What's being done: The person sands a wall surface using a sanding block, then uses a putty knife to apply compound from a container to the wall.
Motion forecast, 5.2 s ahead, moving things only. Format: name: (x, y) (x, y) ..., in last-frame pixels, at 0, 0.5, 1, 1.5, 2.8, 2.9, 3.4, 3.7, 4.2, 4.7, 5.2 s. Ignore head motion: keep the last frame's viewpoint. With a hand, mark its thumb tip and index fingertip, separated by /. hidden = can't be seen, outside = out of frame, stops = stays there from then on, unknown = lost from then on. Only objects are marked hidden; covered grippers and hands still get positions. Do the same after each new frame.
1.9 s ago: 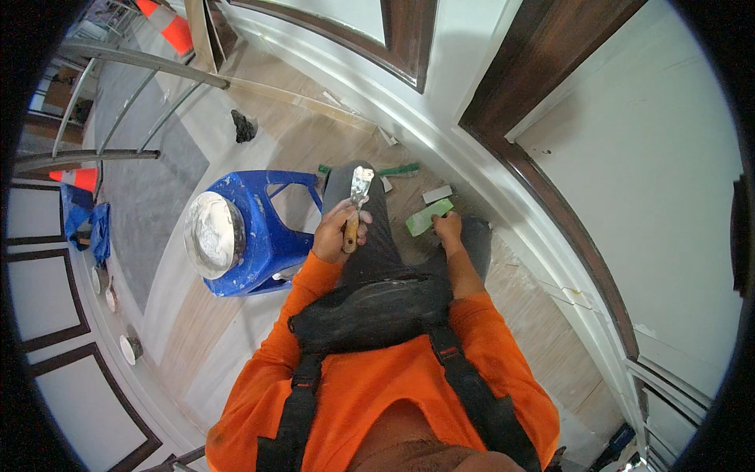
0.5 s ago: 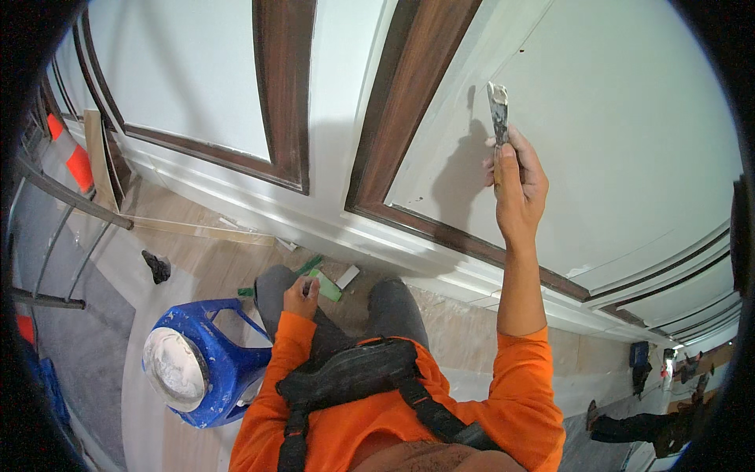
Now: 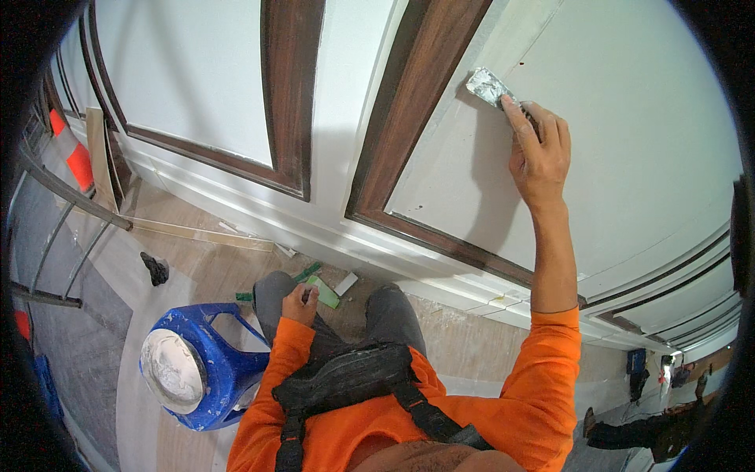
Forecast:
putty knife with wooden handle: (505, 101) (506, 96) (503, 99) (515, 88) (472, 110) (471, 111) (474, 130) (481, 102) (456, 139) (480, 106) (473, 111)
right hand: (521, 129)/(503, 98) (527, 122)/(501, 90) (513, 130)/(491, 92) (523, 125)/(503, 84) (460, 117)/(485, 97) (459, 117)/(483, 98) (461, 142)/(486, 121) (471, 109)/(499, 86) (447, 147)/(469, 124) (473, 116)/(496, 91) (463, 122)/(486, 96)

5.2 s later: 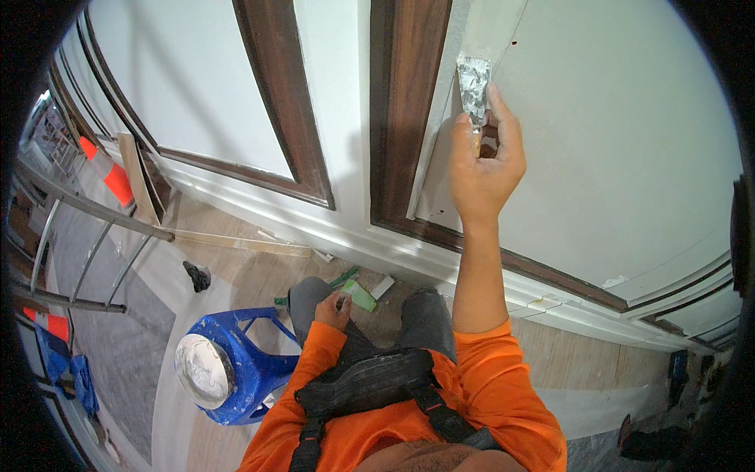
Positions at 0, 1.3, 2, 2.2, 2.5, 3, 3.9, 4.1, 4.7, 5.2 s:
putty knife with wooden handle: (475, 106) (464, 144) (465, 118) (463, 119) (464, 129) (481, 101) (482, 159) (475, 165) (426, 257) (399, 292)
right hand: (466, 119)/(487, 87) (455, 156)/(476, 127) (452, 130)/(477, 108) (451, 132)/(474, 107) (454, 142)/(473, 116) (471, 112)/(494, 82) (491, 152)/(474, 141) (487, 160)/(468, 149) (434, 252)/(420, 250) (405, 287)/(394, 286)

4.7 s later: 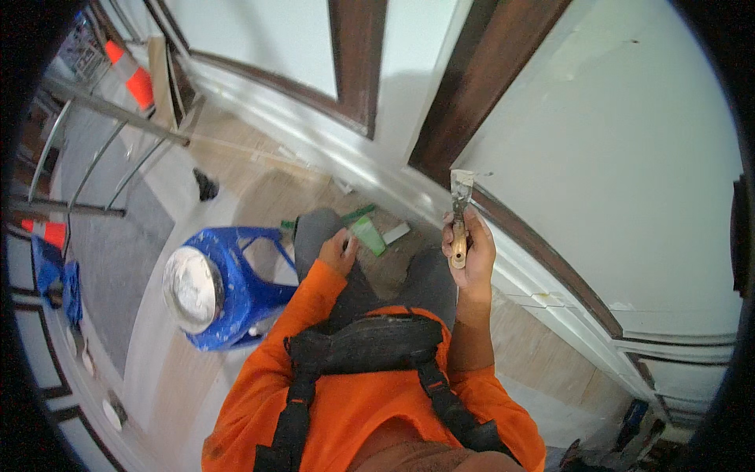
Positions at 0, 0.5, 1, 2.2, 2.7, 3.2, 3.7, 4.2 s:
putty knife with wooden handle: (460, 216) (417, 243) (382, 228) (203, 230) (236, 211) (266, 224) (236, 273) (244, 281)
round container of white compound: (193, 289) (193, 289) (193, 289) (196, 289) (196, 288) (185, 293) (174, 296) (175, 293)
left hand: (356, 237)/(351, 242) (366, 234)/(362, 244) (157, 316)/(150, 314) (173, 277)/(178, 269) (172, 275)/(176, 268) (161, 293)/(166, 297) (172, 287)/(163, 272) (172, 284)/(163, 270)
right hand: (470, 213)/(456, 206) (425, 240)/(413, 236) (387, 229)/(379, 222) (222, 209)/(204, 232) (249, 197)/(233, 211) (274, 233)/(270, 227) (256, 279)/(239, 268) (261, 286)/(248, 276)

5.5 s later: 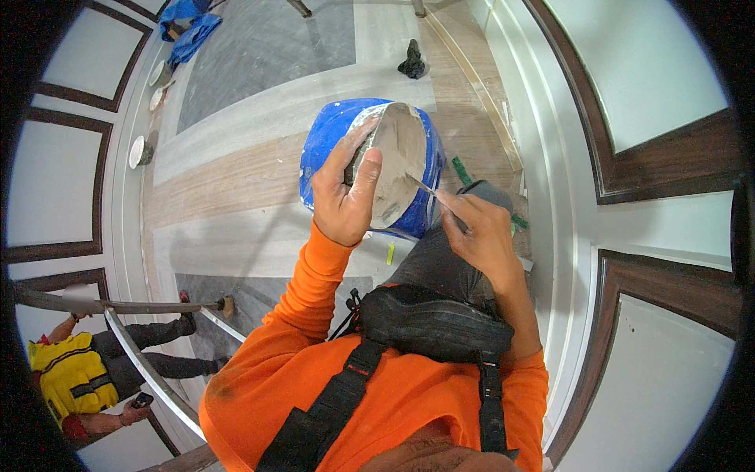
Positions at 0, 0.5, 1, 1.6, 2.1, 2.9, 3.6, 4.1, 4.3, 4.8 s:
putty knife with wooden handle: (434, 195) (428, 222) (622, 329) hidden (712, 356) hidden (694, 357) hidden hidden (701, 367)
round container of white compound: (387, 165) (385, 162) (353, 129) (354, 132) (351, 133) (351, 132) (352, 132) (367, 140) (354, 134) (351, 132)
left hand: (376, 153)/(371, 122) (373, 150)/(364, 117) (304, 113)/(322, 101) (313, 121)/(343, 109) (310, 123)/(338, 110) unknown
right hand: (446, 213)/(441, 198) (436, 234)/(430, 218) (618, 333)/(614, 319) unknown

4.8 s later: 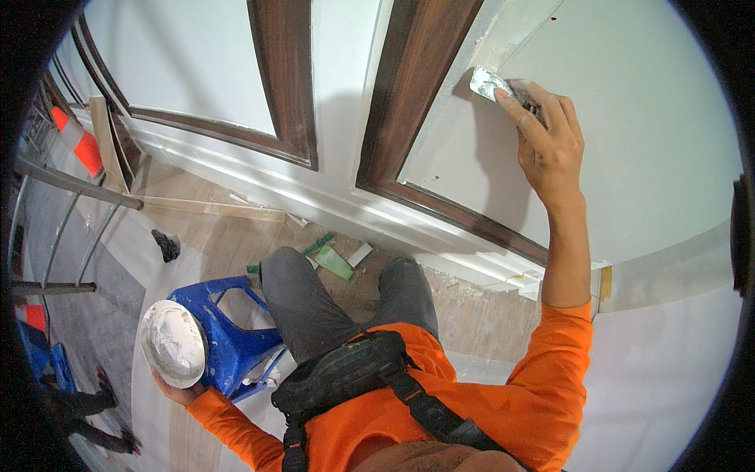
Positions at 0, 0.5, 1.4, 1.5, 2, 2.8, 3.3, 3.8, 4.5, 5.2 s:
putty knife with wooden handle: (503, 91) (490, 91) (518, 43) (510, 45) (513, 53) (482, 92) (490, 91) (478, 96) (477, 107) (484, 96)
right hand: (522, 122)/(498, 94) (508, 118)/(490, 92) (538, 81)/(524, 52) (534, 81)/(519, 52) (537, 84)/(525, 59) (502, 122)/(491, 99) (507, 115)/(498, 95) (498, 129)/(482, 98) (489, 139)/(473, 111) (505, 125)/(487, 97)

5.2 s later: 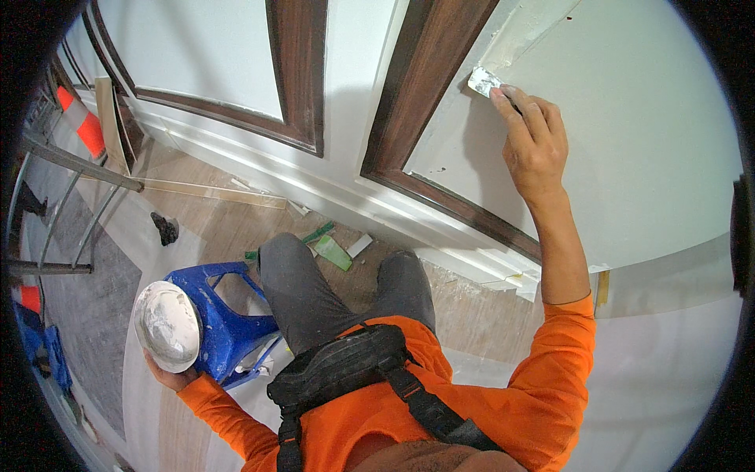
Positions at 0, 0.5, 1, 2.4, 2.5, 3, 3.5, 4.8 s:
putty knife with wooden handle: (495, 90) (476, 120) (483, 103) (517, 66) (538, 33) (509, 58) (489, 99) (477, 108)
right hand: (515, 120)/(498, 91) (498, 143)/(480, 116) (494, 132)/(486, 106) (541, 107)/(526, 74) (560, 79)/(547, 47) (537, 98)/(522, 64) (512, 132)/(505, 104) (489, 136)/(488, 110)

